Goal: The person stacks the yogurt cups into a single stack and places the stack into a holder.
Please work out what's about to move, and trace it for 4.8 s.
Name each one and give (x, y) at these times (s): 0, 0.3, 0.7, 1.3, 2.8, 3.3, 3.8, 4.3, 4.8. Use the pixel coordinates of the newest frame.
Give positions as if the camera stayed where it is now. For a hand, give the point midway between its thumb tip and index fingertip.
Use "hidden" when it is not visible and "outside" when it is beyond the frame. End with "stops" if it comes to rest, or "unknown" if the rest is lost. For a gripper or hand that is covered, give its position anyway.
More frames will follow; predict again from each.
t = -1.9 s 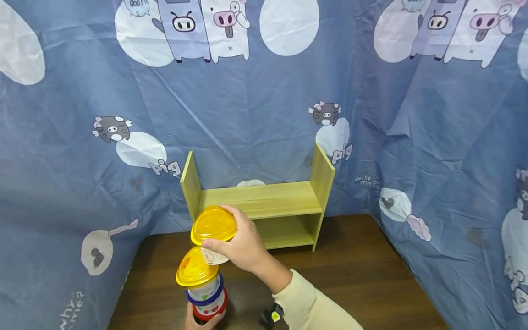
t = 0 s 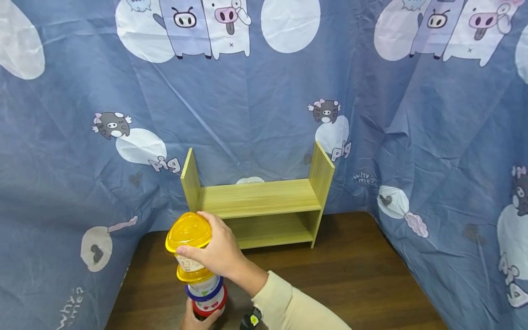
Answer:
yogurt cup with yellow lid: (191, 242) (188, 242) (189, 241) (188, 243) (186, 242) (190, 241) (189, 239) (194, 237) (203, 234)
stack of three yogurt cups with red, blue and yellow lids: (204, 285) (202, 285) (204, 284) (203, 287) (204, 285) (207, 284) (206, 282) (210, 280) (216, 277)
left hand: (210, 291) (210, 291) (209, 292) (208, 293) (210, 293) (213, 291) (214, 290) (217, 289) (221, 288)
right hand: (189, 226) (187, 227) (187, 227) (190, 225) (220, 224) (252, 233) (282, 232) (314, 210) (313, 200)

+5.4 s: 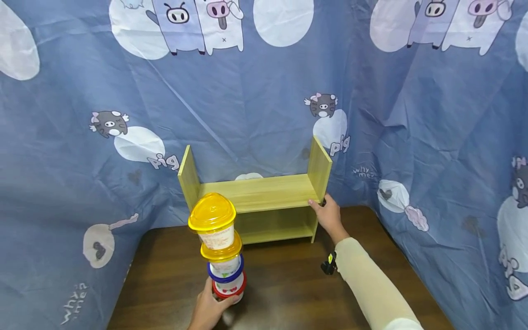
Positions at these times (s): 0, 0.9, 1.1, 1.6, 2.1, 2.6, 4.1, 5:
yogurt cup with yellow lid: (214, 221) (213, 200) (213, 196) (208, 185) (216, 173) (227, 160) (248, 133) (254, 113)
stack of three yogurt cups with red, blue and yellow lids: (224, 267) (226, 254) (225, 250) (222, 239) (227, 230) (236, 221) (249, 200) (256, 186)
left hand: (228, 277) (230, 264) (229, 261) (225, 250) (228, 242) (236, 234) (249, 215) (255, 200)

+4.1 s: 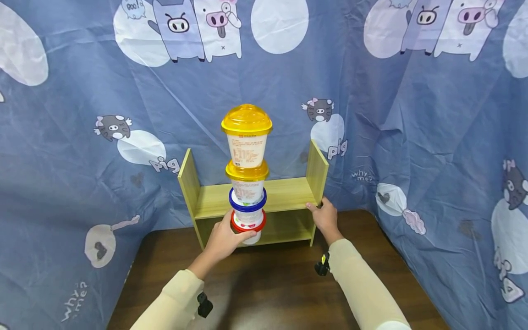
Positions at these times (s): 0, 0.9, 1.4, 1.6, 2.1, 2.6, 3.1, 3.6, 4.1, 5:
yogurt cup with yellow lid: (247, 137) (252, 117) (246, 108) (245, 107) (251, 108) (251, 106) (250, 105) (252, 103) stops
stack of three yogurt cups with red, blue and yellow lids: (248, 203) (254, 188) (251, 179) (250, 177) (253, 174) (253, 172) (254, 170) (255, 168) stops
left hand: (247, 217) (253, 202) (251, 196) (252, 193) (254, 190) (255, 187) (254, 186) (255, 184) (255, 182) (253, 179)

